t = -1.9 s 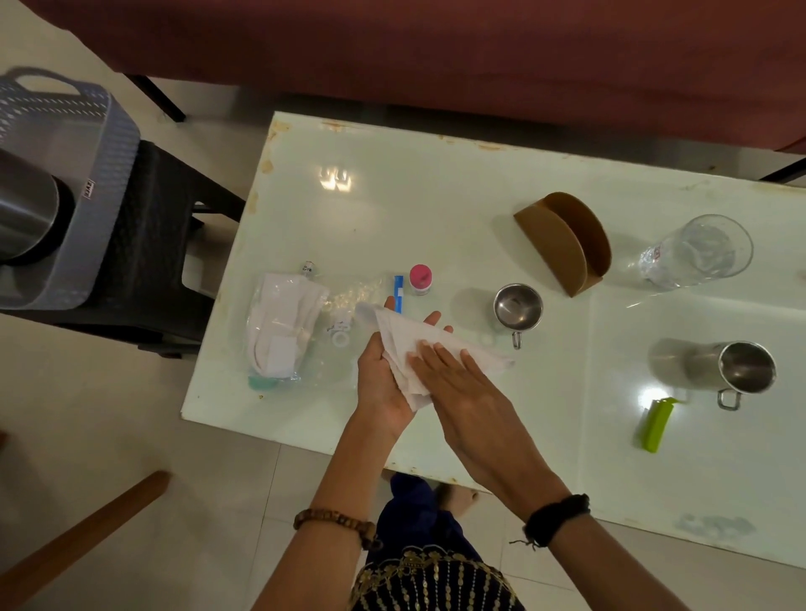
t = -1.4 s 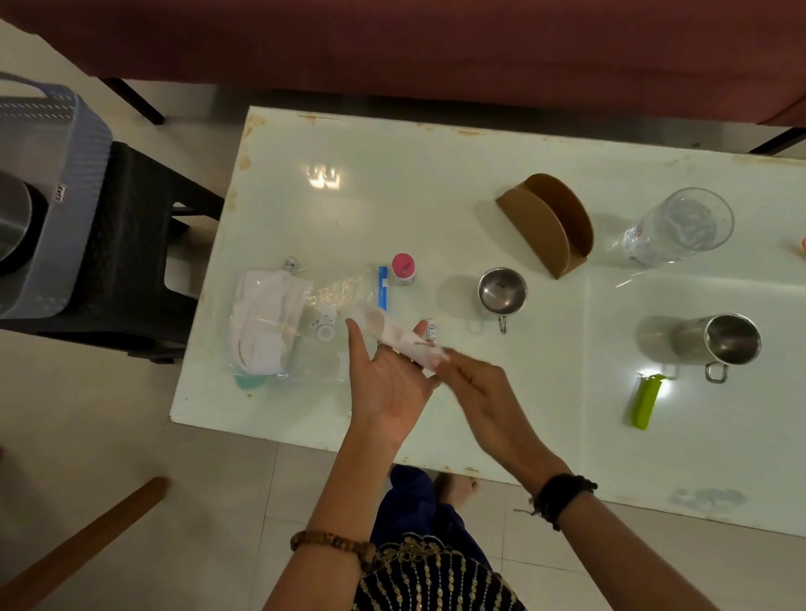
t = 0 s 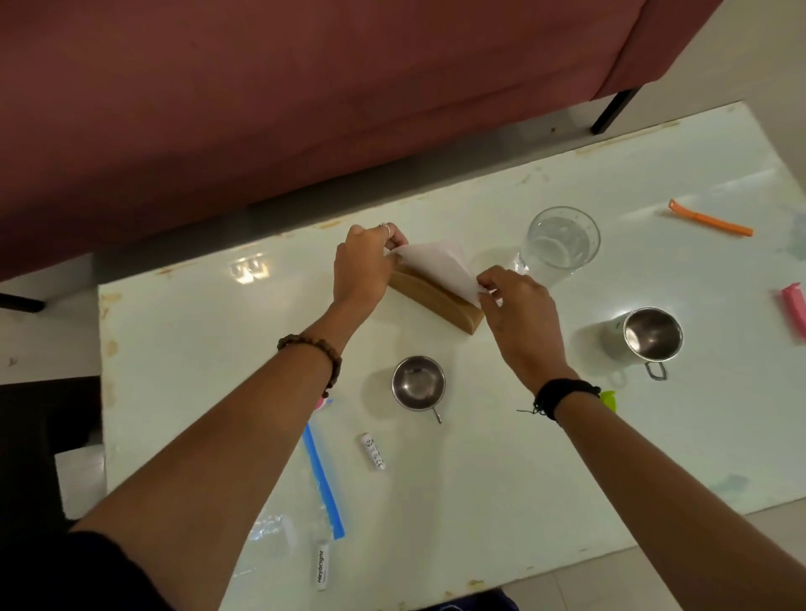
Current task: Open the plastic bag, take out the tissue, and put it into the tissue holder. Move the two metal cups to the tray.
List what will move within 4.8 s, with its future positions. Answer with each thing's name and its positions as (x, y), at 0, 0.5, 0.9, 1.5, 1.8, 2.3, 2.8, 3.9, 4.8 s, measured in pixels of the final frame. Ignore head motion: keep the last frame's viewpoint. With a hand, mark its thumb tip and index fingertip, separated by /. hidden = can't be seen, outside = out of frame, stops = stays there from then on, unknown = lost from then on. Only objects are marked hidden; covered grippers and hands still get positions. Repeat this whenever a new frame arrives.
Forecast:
white folded tissue: (438, 267) (437, 274) (453, 278) stops
small steel cup: (418, 383) (418, 383) (418, 383) (418, 383) (418, 383) (418, 383) (418, 383) (418, 383) (479, 386)
clear zip bag with blue seal: (271, 529) (271, 529) (271, 529) (271, 529) (271, 529) (271, 529) (233, 507) (225, 504) (225, 493)
left hand: (396, 247)/(402, 240) (390, 286)/(383, 275) (455, 309)/(438, 284) (444, 312)/(436, 277) (400, 337)/(413, 326) (297, 505)/(295, 469) (279, 490)/(279, 452) (282, 451)/(291, 440) (483, 407)/(492, 414)
right hand: (489, 288)/(479, 284) (486, 292)/(478, 264) (478, 315)/(456, 278) (480, 319)/(468, 269) (487, 315)/(474, 294) (334, 491)/(321, 479) (281, 467)/(288, 442) (323, 455)/(317, 433) (641, 388)/(642, 380)

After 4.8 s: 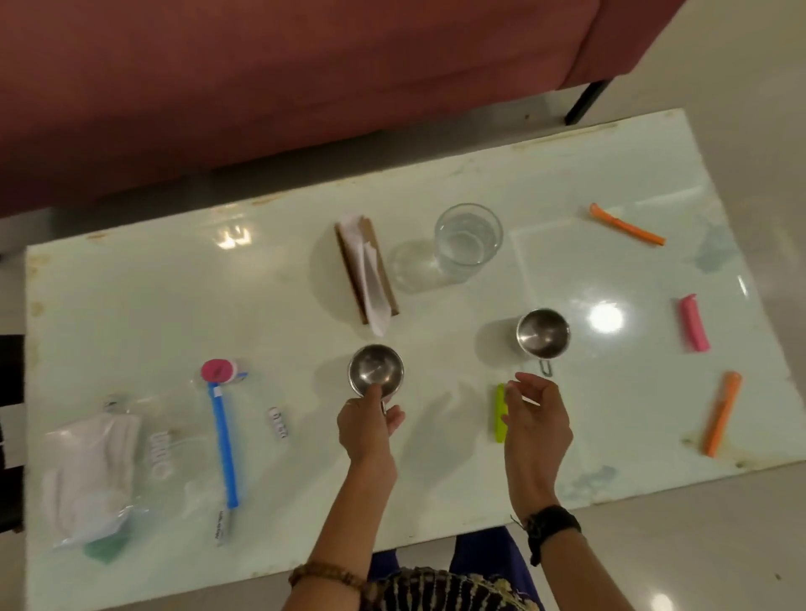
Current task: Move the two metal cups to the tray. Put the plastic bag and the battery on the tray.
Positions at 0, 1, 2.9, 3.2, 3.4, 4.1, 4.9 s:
small steel cup: (375, 370) (332, 391) outside outside outside stops
tall steel mug: (542, 334) (425, 378) outside outside outside outside outside
clear zip bag with blue seal: (139, 464) (139, 464) (139, 464) (139, 464) (139, 464) (139, 464) (155, 458)
left hand: (379, 390)/(385, 398) (334, 410)/(345, 416) outside outside outside (170, 455)/(184, 408) (184, 386)/(204, 369)
right hand: (515, 383)/(517, 376) (431, 397)/(427, 422) outside outside outside (220, 464)/(217, 451) (191, 394)/(197, 402)

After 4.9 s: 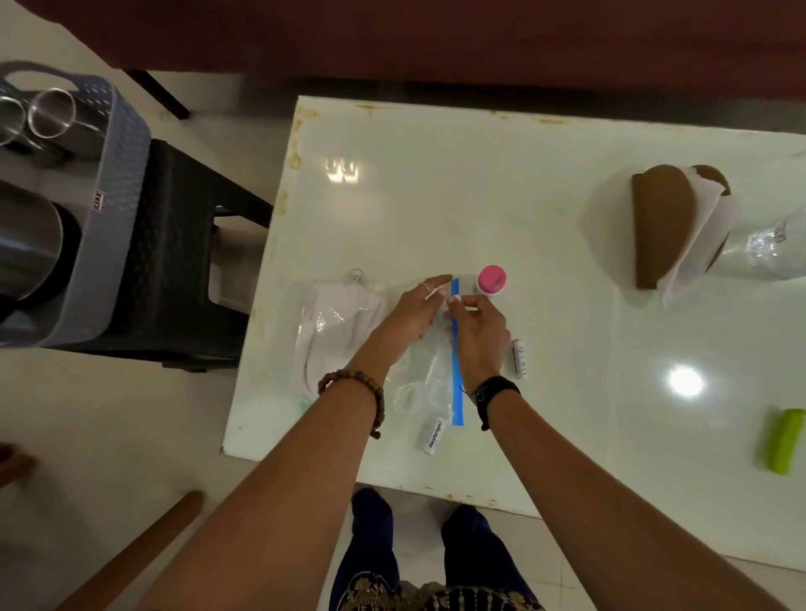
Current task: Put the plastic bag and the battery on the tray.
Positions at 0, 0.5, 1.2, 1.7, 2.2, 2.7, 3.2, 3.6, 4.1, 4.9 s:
clear zip bag with blue seal: (375, 346) (373, 349) (373, 348) (331, 283) (205, 201) outside outside outside outside (10, 107)
left hand: (444, 285)/(454, 276) (446, 287)/(447, 291) (428, 271)/(428, 273) (247, 228)/(253, 204) (134, 207)/(121, 194) outside (38, 141)/outside (54, 167)/outside (70, 190)/(12, 148) (419, 413)/(427, 387)
right hand: (454, 295)/(450, 306) (452, 324)/(452, 342) (440, 397)/(444, 400) (361, 325)/(343, 308) (196, 183)/(141, 183) outside (11, 134)/(14, 102) (55, 155)/(49, 147) (60, 145)/(45, 137) (499, 389)/(487, 386)

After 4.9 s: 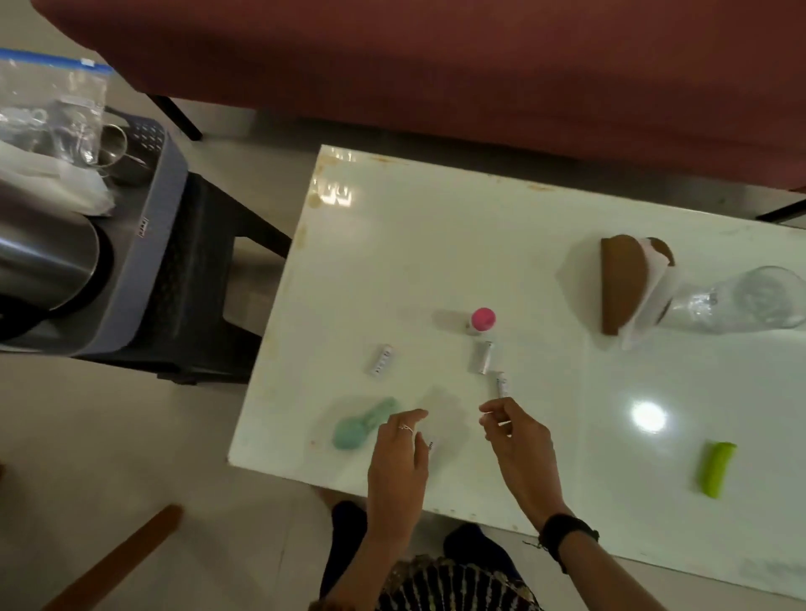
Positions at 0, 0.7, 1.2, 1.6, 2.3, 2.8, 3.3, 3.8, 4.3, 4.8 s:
white battery: (502, 384) (512, 387) (461, 396) (105, 304) (101, 312) stops
white battery: (485, 357) (505, 362) (415, 378) (40, 302) (102, 309) (87, 316) stops
white battery: (427, 453) (427, 453) (427, 453) (427, 453) (427, 453) (427, 453) (427, 453) (440, 434) (156, 303) (99, 312)
white battery: (382, 360) (382, 360) (382, 360) (382, 360) (382, 360) (382, 360) (382, 360) (381, 363) (103, 315) (112, 317)
left hand: (418, 433)/(426, 410) (501, 361)/(496, 355) (419, 379)/(420, 374) (61, 305)/(55, 302) (93, 309)/(99, 313) (174, 307)/(182, 300) (387, 356)/(380, 341) (385, 368)/(385, 361) (101, 318)/(90, 304) (84, 309)/(96, 311)
right hand: (487, 415)/(478, 412) (508, 388)/(517, 386) (462, 401)/(461, 394) (97, 309)/(97, 289) (103, 285)/(96, 303) (223, 306)/(228, 290) (426, 429)/(460, 421) (426, 442)/(440, 427) (141, 313)/(139, 279) (95, 291)/(97, 279)

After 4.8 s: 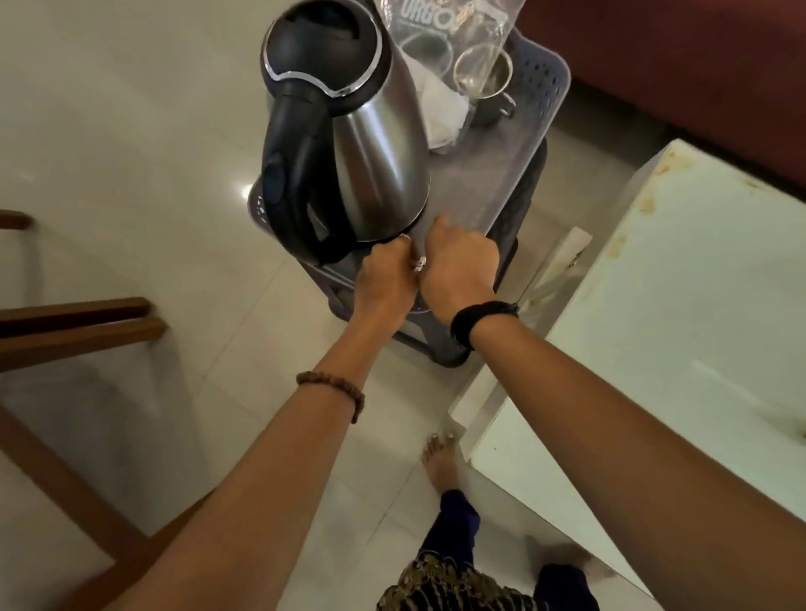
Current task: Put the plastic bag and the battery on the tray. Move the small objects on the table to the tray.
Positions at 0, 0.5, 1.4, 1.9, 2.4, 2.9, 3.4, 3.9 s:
white battery: (419, 265) (437, 274) hidden hidden hidden hidden hidden hidden
white battery: (453, 283) (419, 273) hidden hidden hidden hidden hidden hidden
mint green scoop: hidden hidden (664, 496) (701, 455) (506, 225) (458, 199) (446, 216) (456, 238)
small bottle with pink cap: outside outside outside outside (607, 283) (469, 208) (457, 209) (474, 214)
left hand: (408, 256)/(408, 260) (411, 264)/(409, 263) (644, 518)/(650, 484) (686, 470)/(683, 440) (504, 251)/(487, 223) (442, 216)/(437, 202) (444, 246)/(438, 207) (654, 397)/(663, 384)
right hand: (441, 246)/(438, 230) (462, 252)/(454, 243) (803, 489)/outside outside (579, 301)/(615, 270) (484, 199)/(481, 194) (471, 203)/(473, 187) (677, 386)/(662, 358)

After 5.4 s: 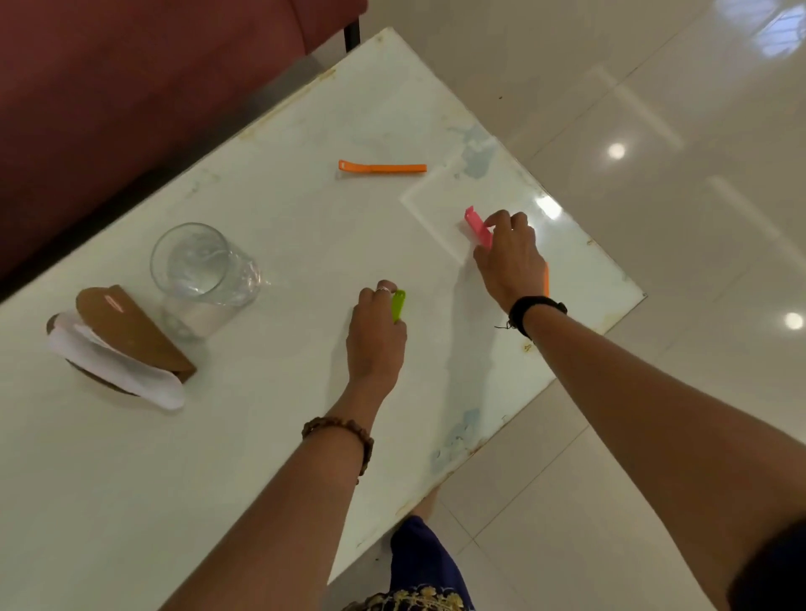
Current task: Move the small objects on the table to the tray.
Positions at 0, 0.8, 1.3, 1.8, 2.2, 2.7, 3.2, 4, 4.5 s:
lime green bag clip: (397, 305) outside outside outside outside hidden hidden hidden hidden
pink bag clip: (479, 228) outside outside outside outside hidden hidden hidden hidden
long orange bag clip: (383, 168) (383, 168) (383, 168) (383, 168) (383, 168) (383, 168) (383, 168) (396, 267) (74, 490)
long orange bag clip: (547, 280) (547, 280) (547, 280) (547, 280) (547, 280) (547, 280) (547, 280) (442, 323) (154, 457)
left hand: (391, 322)/(395, 291) outside outside outside outside (163, 445)/(171, 436) (405, 277)/(429, 245) (383, 287)/(391, 265) (68, 490)/(66, 466)
right hand: (493, 246)/(492, 230) outside outside outside outside (217, 413)/(221, 401) (501, 297)/(508, 282) (445, 320)/(451, 292) (108, 471)/(102, 438)

